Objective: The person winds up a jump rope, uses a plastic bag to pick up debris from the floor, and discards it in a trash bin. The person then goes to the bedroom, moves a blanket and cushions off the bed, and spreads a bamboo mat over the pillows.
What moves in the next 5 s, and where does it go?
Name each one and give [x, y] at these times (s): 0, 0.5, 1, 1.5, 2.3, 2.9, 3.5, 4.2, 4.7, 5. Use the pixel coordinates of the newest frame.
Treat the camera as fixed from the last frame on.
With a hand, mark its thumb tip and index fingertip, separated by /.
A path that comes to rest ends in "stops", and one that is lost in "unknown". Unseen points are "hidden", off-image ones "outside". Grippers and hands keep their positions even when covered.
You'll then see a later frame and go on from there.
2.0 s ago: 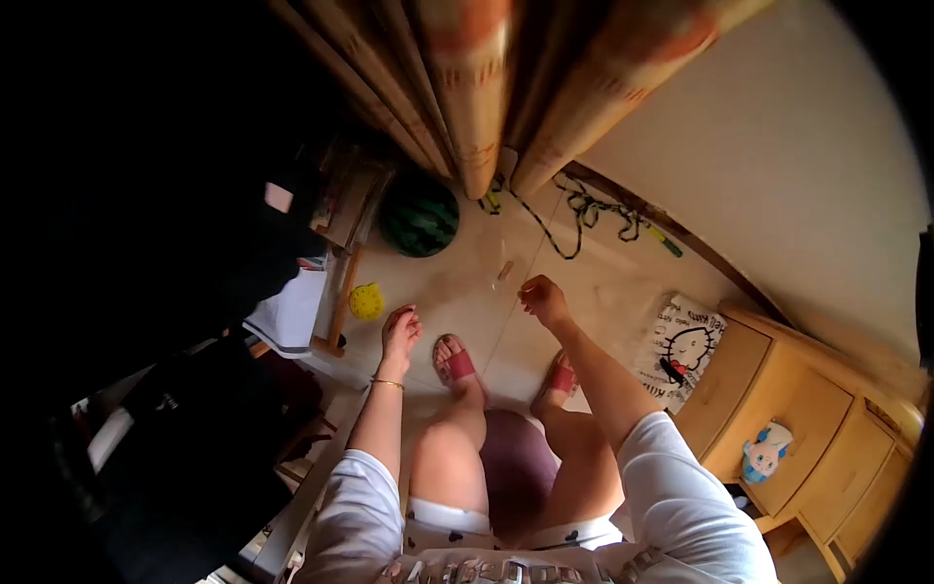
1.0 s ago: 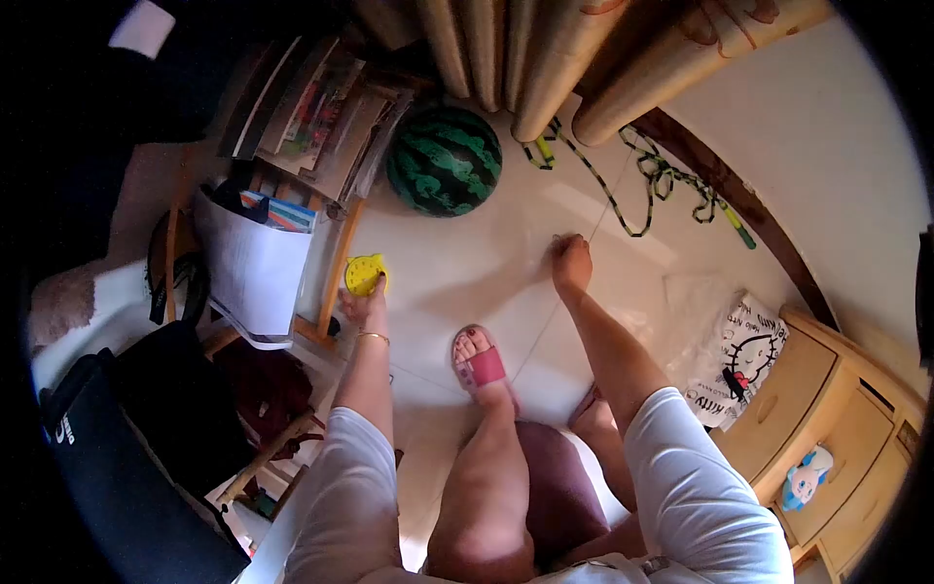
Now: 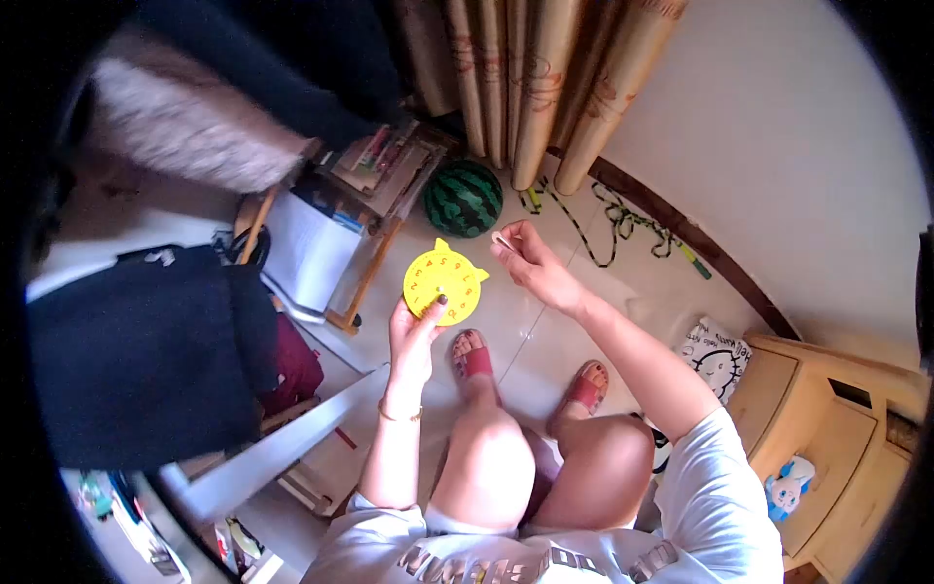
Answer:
yellow toy clock: [442, 286] outside outside [96, 450] [85, 381] [78, 398] stops
small pink clip: [504, 242] outside outside [127, 484] [117, 471] [118, 473] [95, 436] [79, 382] [73, 351] hidden
left hand: [441, 302]/[432, 282] outside/[280, 582] unknown
right hand: [494, 249]/[501, 243] outside unknown

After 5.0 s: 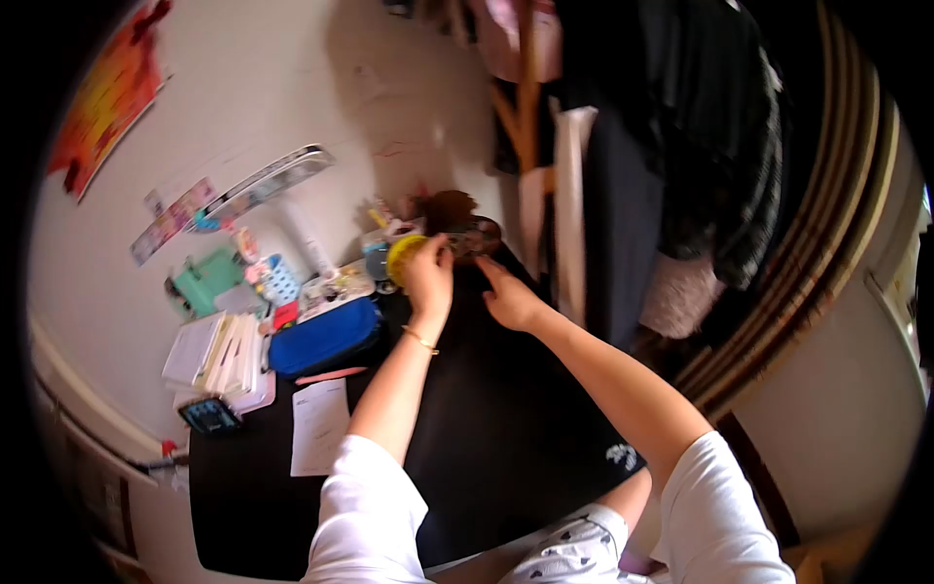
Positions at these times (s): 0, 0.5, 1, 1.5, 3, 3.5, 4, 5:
green jump rope: [722, 452] [722, 452] [722, 452] [722, 452] [754, 453] [815, 443] [851, 432] [821, 465]
left hand: [446, 251]/[443, 238] [811, 366]/[828, 368] [797, 428]/[799, 428] [704, 459]/[707, 458] [714, 442]/[724, 439] [803, 427]/[815, 422] [844, 430]/[847, 420] [794, 501]/[801, 482]
right hand: [486, 294]/[478, 256] [727, 436]/[742, 393] [794, 484]/[798, 472] [730, 482]/[731, 476] [759, 467]/[755, 462] [820, 444]/[813, 446] [850, 450]/[848, 435] [819, 469]/[830, 446]

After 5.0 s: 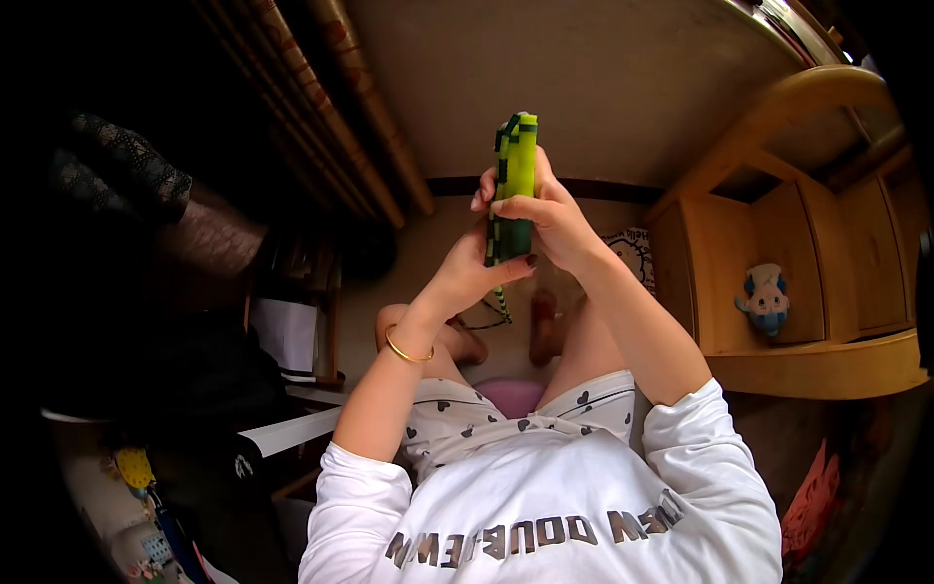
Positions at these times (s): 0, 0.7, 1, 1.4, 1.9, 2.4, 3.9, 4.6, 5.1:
green jump rope: [514, 187] [427, 168] [440, 218] [490, 310] [517, 316] [345, 162] [457, 300] [417, 280] [442, 246]
left hand: [528, 261]/[517, 224] [434, 226]/[417, 190] [430, 276]/[416, 234] [441, 328]/[450, 288] [475, 363]/[462, 324] [323, 222]/[304, 165] [404, 330]/[428, 256] [363, 296]/[397, 245] [420, 301]/[398, 226]
right hand: [501, 208]/[495, 158] [491, 261]/[502, 274] [526, 222]/[506, 195] [472, 239]/[460, 227] [423, 229]/[417, 207] [457, 294]/[463, 284] [463, 214]/[453, 208] [505, 251]/[509, 223] [497, 257]/[489, 279]

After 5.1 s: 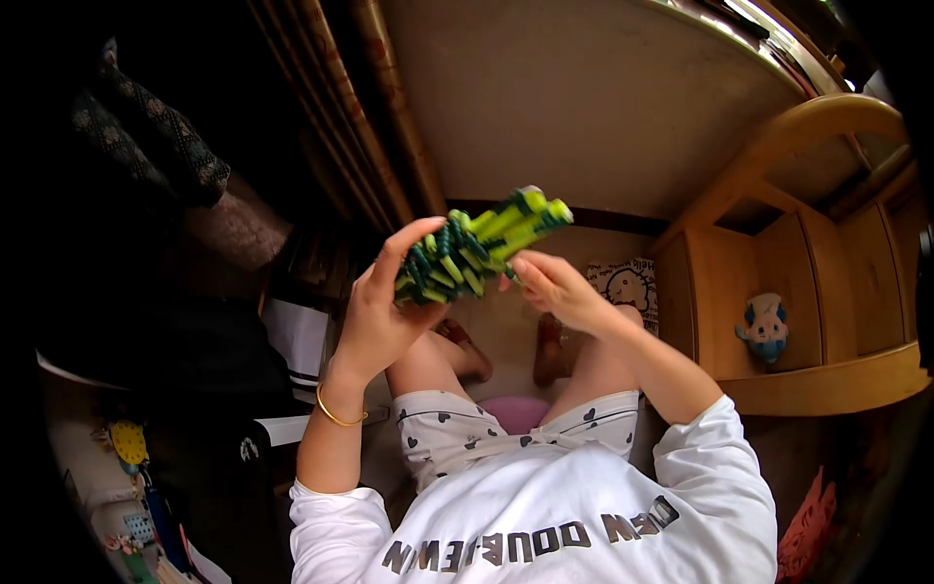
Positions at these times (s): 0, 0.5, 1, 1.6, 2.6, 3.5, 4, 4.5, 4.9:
green jump rope: [470, 251] [520, 314] [515, 209] [563, 136] outside outside outside hidden hidden
left hand: [448, 297]/[438, 226] [450, 328]/[497, 278] [515, 264]/[487, 200] [564, 213]/[522, 143] [576, 223]/[552, 158] [617, 31]/[634, 3] outside [641, 22]/[658, 12] [561, 192]/[576, 186]
right hand: [516, 267]/[507, 287] [556, 279]/[563, 263] [555, 227]/[546, 190] [557, 184]/[600, 126] outside outside outside outside [654, 231]/[656, 229]

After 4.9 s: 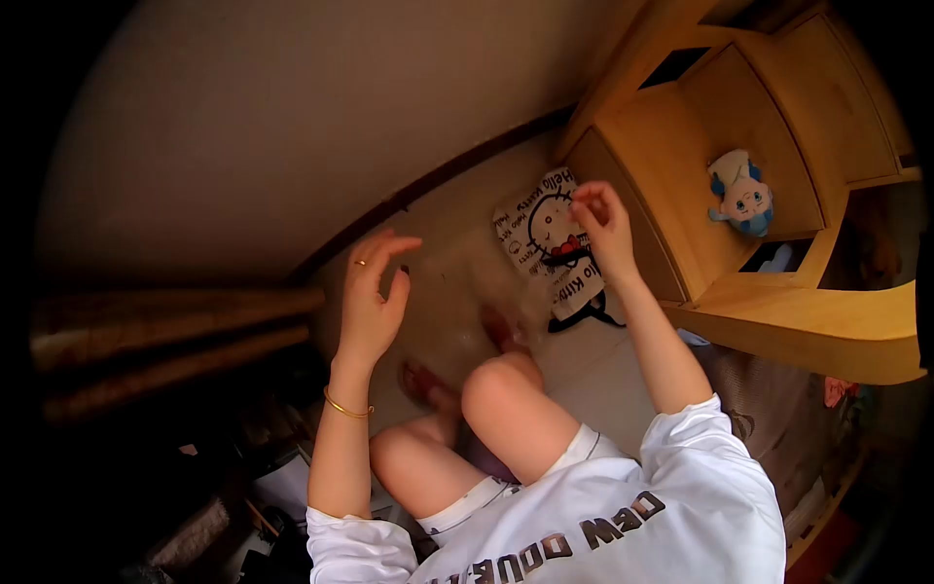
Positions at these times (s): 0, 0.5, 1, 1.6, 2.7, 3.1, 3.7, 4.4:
clear plastic bag: [489, 299] [508, 295] [495, 309] [448, 322] [425, 294] [424, 301] [427, 326] [428, 319]
small dark debris scrap: hidden [404, 208] [404, 208] [404, 208] [404, 208] [404, 208] [417, 219] [410, 236]
left hand: [398, 274]/[414, 246] [442, 325]/[449, 313] [436, 299]/[422, 293] [447, 318]/[446, 314] [422, 318]/[400, 313] [413, 324]/[391, 323] [413, 339]/[392, 336] [411, 338]/[390, 337]
right hand: [577, 204]/[577, 198] [552, 299]/[563, 286] [516, 287]/[511, 296] [462, 353]/[448, 336] [447, 277]/[446, 269] [414, 244]/[412, 235] [408, 225]/[410, 216] [409, 235]/[405, 230]

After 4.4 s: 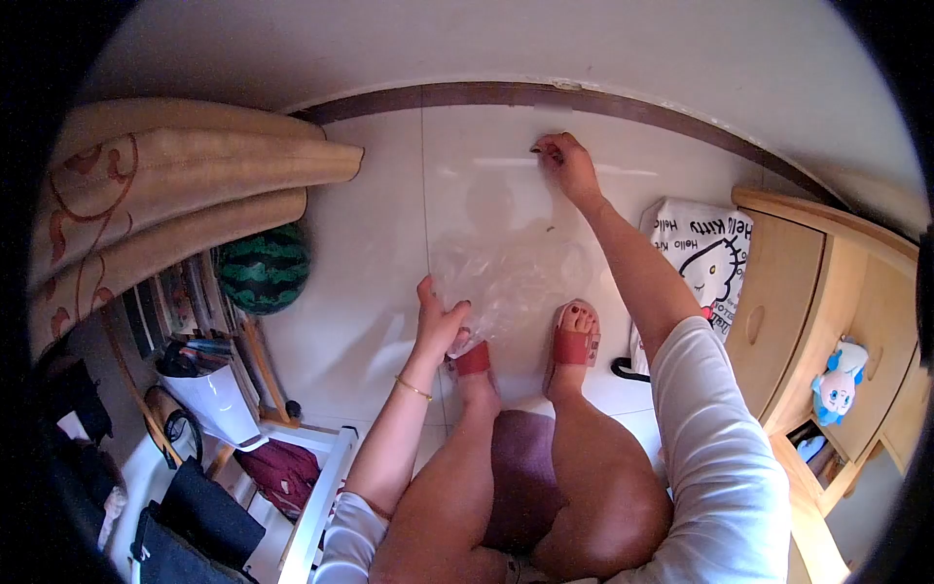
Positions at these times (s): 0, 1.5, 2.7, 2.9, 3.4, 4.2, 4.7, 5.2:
small dark debris scrap: [536, 150] [532, 152] [537, 160] [542, 156] [529, 150] [523, 249] [486, 284] [488, 281]
left hand: [466, 305]/[431, 279] [468, 297]/[433, 269] [473, 297]/[438, 268] [474, 297]/[438, 268] [472, 299]/[437, 268] [479, 295]/[444, 263] stops
right hand: [546, 154]/[544, 144] [537, 156]/[538, 145] [538, 166]/[548, 157] [544, 161]/[549, 151] [535, 162]/[536, 149] [536, 258]/[525, 242] [545, 172]/[551, 164] [515, 278]/[514, 261]

